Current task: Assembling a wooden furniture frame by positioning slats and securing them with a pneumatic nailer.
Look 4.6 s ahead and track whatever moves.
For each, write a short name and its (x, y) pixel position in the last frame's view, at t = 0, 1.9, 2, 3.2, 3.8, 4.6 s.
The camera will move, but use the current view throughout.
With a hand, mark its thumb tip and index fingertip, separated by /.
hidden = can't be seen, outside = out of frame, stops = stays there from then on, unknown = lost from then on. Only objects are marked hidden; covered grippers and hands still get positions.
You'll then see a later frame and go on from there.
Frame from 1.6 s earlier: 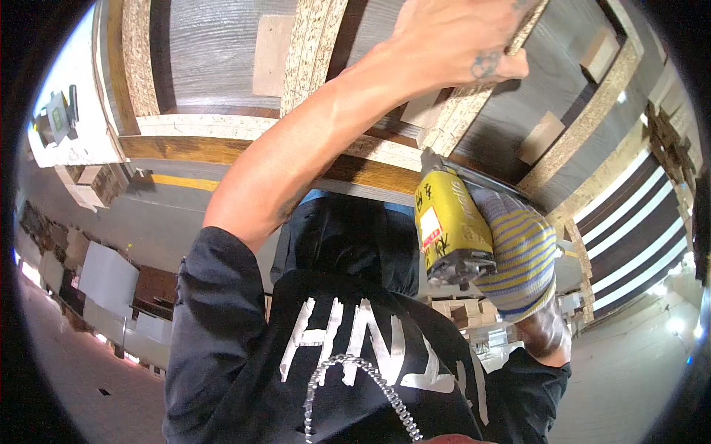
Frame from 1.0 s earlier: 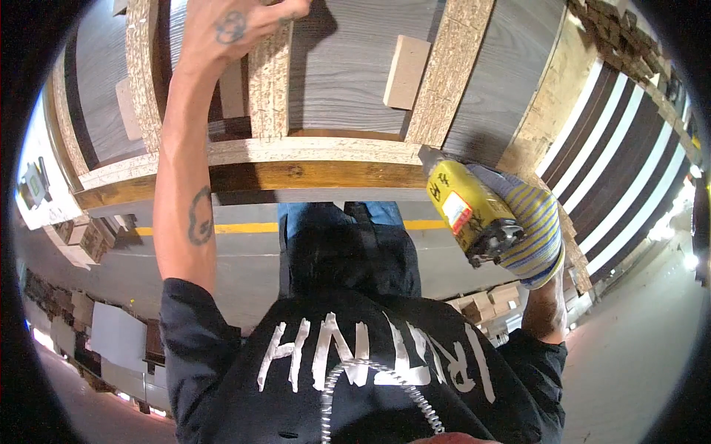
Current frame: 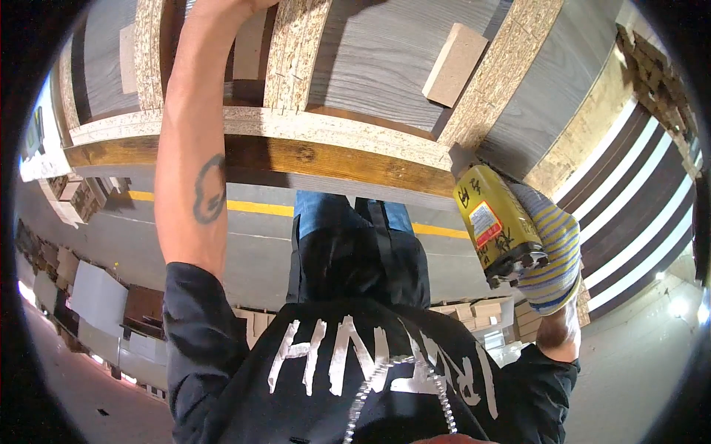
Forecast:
yellow pneumatic nailer: (495, 222) (624, 38) (619, 39) (618, 34) (620, 19) hidden

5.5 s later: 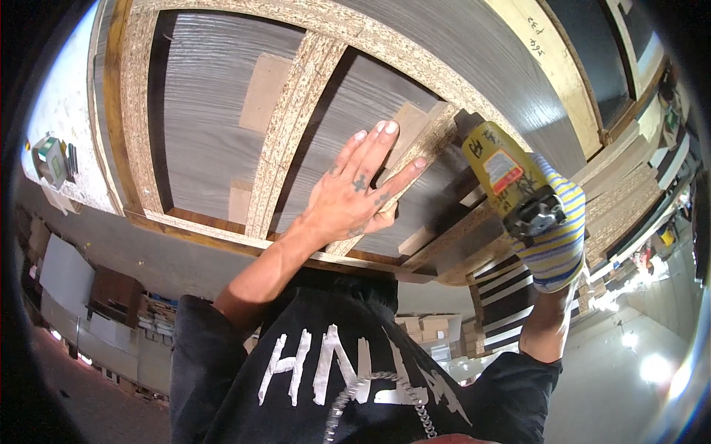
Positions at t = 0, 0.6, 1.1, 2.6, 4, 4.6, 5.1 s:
yellow pneumatic nailer: (507, 175) (504, 167) (448, 125) (398, 113) outside (491, 266) (498, 238)
slatted particleboard frame: (350, 150) (350, 150) (350, 150) (350, 150) (350, 150) (350, 150) (330, 139)
left hand: (388, 219)/(425, 167) (391, 217)/(422, 169) (351, 92)/outside (356, 97)/outside (175, 50)/(112, 33) (180, 57)/(144, 29) (279, 128)/(247, 115)
right hand: (504, 201)/(516, 157) (499, 196)/(509, 150) (441, 185)/(451, 115) (452, 115)/(444, 88) (274, 58)/outside (468, 261)/(509, 253) (477, 222)/(509, 225)

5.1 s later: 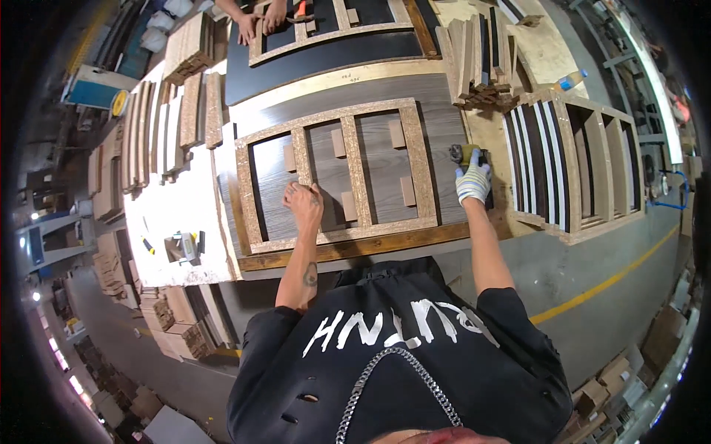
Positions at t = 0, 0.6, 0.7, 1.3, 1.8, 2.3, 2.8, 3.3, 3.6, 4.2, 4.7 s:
left hand: (311, 186)/(296, 187) (316, 185)/(303, 189) (317, 183)/(305, 188) (330, 181)/(318, 184) (326, 228)/(314, 220) (336, 246)/(322, 236) (335, 249)/(321, 237) (335, 249)/(320, 236) (334, 249)/(320, 236) (334, 248)/(320, 238) (327, 238)/(316, 231)
right hand: (459, 169)/(476, 150) (418, 179)/(437, 162) (427, 180)/(448, 163) (435, 184)/(454, 173) (437, 177)/(458, 160) (432, 182)/(454, 162) (431, 187)/(454, 168) (431, 189)/(453, 171) stops

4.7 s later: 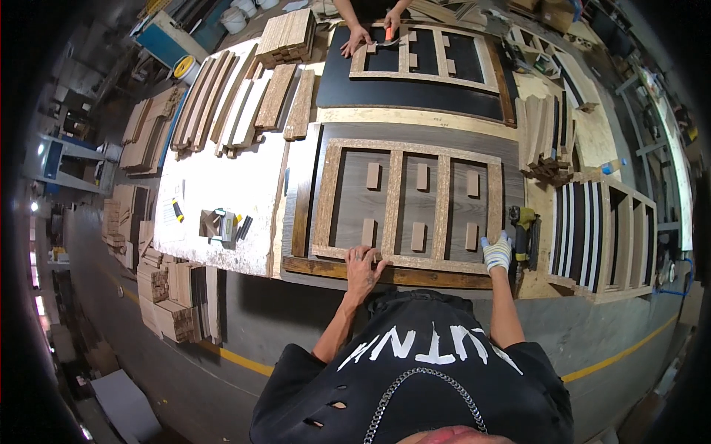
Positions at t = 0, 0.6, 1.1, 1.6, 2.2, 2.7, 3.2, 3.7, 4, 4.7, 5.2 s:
slatted particleboard frame: (412, 205) (412, 205) (412, 205) (411, 204) (412, 201) (405, 204) (404, 203) (402, 202) (403, 200) (408, 197) (500, 203)
left hand: (385, 260)/(377, 251) (381, 258)/(376, 255) (378, 254)/(375, 253) (376, 253)/(375, 252) (334, 238)/(314, 228) (326, 241)/(301, 231) (326, 225)/(297, 211) (374, 203)/(355, 192) (391, 207)/(373, 200) (388, 201)/(372, 196) (448, 187)/(437, 170)
right hand: (484, 239)/(504, 231) (483, 244)/(502, 233) (483, 245)/(502, 234) (482, 245)/(502, 234) (485, 250)/(505, 241) (479, 251)/(500, 241) (477, 246)/(495, 239) (472, 207)/(493, 201) (469, 206)/(492, 198) (476, 203)/(497, 199) (557, 265)/(582, 246)

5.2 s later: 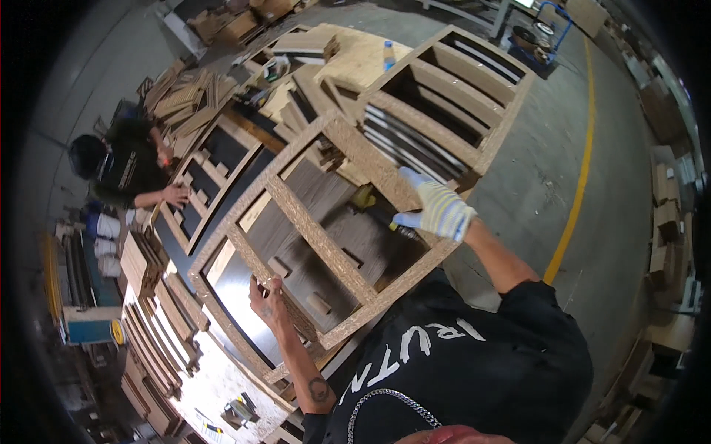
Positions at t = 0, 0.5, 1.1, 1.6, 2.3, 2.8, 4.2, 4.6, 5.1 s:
slatted particleboard frame: (306, 244) (438, 102) (447, 104) (454, 97) (456, 97) (450, 94) (455, 97) (451, 100) (450, 103)
left hand: (274, 275)/(263, 270) (429, 87)/(397, 91) (408, 136)/(363, 137) (422, 132)/(384, 122) (423, 134)/(382, 127) (428, 130)/(391, 121) (409, 121)/(375, 120) (390, 115)/(384, 128) (389, 115)/(384, 127)
right hand: (398, 215)/(405, 167) (501, 65)/(509, 51) (496, 71)/(498, 55) (500, 65)/(500, 46) (498, 64)/(497, 44) (500, 62)/(499, 42) (500, 66)/(500, 48) (487, 61)/(489, 53) (477, 55)/(483, 48)

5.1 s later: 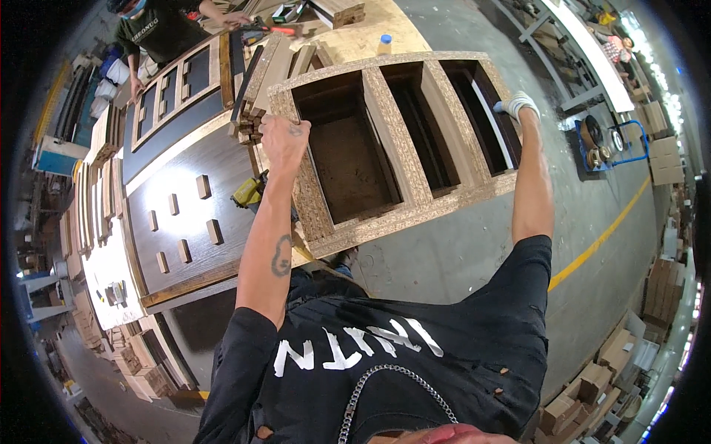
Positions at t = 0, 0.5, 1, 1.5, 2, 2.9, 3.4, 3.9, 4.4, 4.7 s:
slatted particleboard frame: (402, 142) (403, 140) (403, 139) (409, 130) (408, 140) (398, 142) (400, 140) (403, 141) (402, 141) (412, 153)
left hand: (304, 124)/(290, 135) (305, 125)/(288, 134) (306, 123)/(286, 134) (329, 170)/(293, 169) (328, 170)/(282, 164) (305, 126)/(269, 120) (307, 124)/(269, 121) (308, 126)/(268, 122) (306, 124)/(267, 120) (317, 164)/(285, 163)
right hand: (495, 108)/(511, 105) (497, 107)/(512, 106) (495, 106)/(511, 110) (517, 136)/(533, 131) (521, 139)/(534, 136) (479, 70)/(491, 71) (478, 66)/(489, 69) (481, 68)/(486, 70) (479, 67)/(485, 69) (493, 90)/(503, 93)

